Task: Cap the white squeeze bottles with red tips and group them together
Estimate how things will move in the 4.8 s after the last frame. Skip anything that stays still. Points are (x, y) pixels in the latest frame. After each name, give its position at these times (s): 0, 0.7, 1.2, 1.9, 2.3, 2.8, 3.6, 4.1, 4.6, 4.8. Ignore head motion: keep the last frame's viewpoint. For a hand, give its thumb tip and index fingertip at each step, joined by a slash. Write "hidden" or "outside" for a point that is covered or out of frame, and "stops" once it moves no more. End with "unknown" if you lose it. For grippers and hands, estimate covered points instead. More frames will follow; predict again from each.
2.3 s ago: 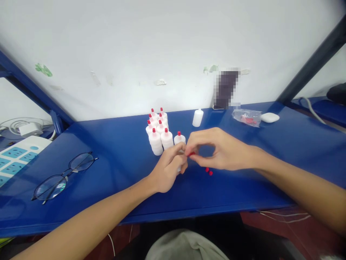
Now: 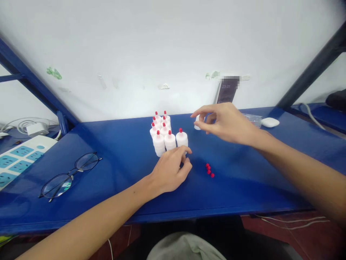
white bottle-shaped stack of nozzle caps: (198, 123) (196, 133) (194, 154) (191, 156) (187, 168) (183, 165) (192, 174) (193, 176) (186, 160) (187, 165)
small red tip: hidden hidden hidden hidden hidden hidden hidden hidden (198, 145) (194, 158)
left hand: (187, 159)/(192, 155) (198, 169)/(182, 181) (198, 163)/(197, 140) (193, 161)/(199, 160) (193, 154)/(193, 171) (200, 166)/(186, 178) (196, 166)/(197, 179) (196, 162)/(195, 180) (188, 148)/(192, 162) (191, 152)/(188, 170)
right hand: (197, 124)/(192, 121) (199, 137)/(194, 129) (212, 152)/(203, 147) (196, 149)/(194, 140) (193, 165)/(196, 160) (192, 170)/(191, 167) (192, 152)/(189, 148) (215, 171)/(202, 168) (201, 151)/(197, 149) (196, 164)/(195, 162)

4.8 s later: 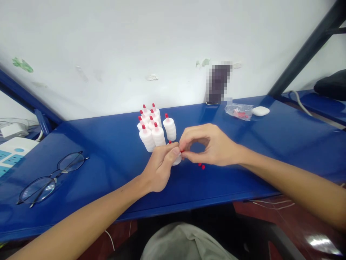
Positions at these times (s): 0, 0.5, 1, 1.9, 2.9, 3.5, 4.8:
white bottle-shaped stack of nozzle caps: (176, 159) (171, 158) (168, 162) (179, 174) (171, 166) (174, 167) hidden
small red tip: (182, 152) hidden hidden (173, 136) hidden hidden hidden
left hand: (179, 146)/(177, 164) (184, 153)/(182, 166) (183, 155)/(174, 171) (185, 164)/(182, 177) (178, 151)/(180, 158) (177, 156)/(177, 167) (175, 156)/(180, 153)
right hand: (184, 157)/(183, 155) (184, 162)/(184, 161) (179, 164)/(176, 163) (175, 139)/(170, 139) (173, 160)/(174, 158) (179, 132)/(178, 130) (174, 162)/(171, 162)

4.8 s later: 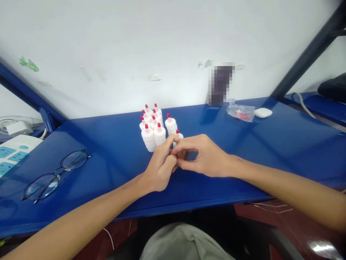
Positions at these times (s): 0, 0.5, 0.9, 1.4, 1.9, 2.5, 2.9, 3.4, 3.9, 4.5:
white bottle-shaped stack of nozzle caps: hidden (171, 165) hidden hidden hidden (171, 167) (176, 138) (176, 138) (185, 147) (185, 151)
white nozzle cap: hidden (185, 122) (176, 133) (176, 133) (176, 133) (176, 133) (176, 133) hidden hidden hidden
left hand: (177, 156)/(182, 153) (179, 147)/(182, 160) (180, 143)/(184, 160) (183, 156)/(184, 152) (179, 160)/(184, 149) (176, 151)/(181, 136) (194, 171)/(177, 178) (195, 174)/(181, 182) (180, 154)/(177, 166) (190, 160)/(189, 138)
right hand: (176, 162)/(172, 162) (192, 122)/(191, 119) (185, 130)/(179, 127) (183, 163)/(170, 160) (179, 167)/(171, 161) (180, 163)/(182, 163) (185, 116)/(187, 115) (179, 131)/(181, 125) (183, 144)/(182, 139) (181, 154)/(180, 142)

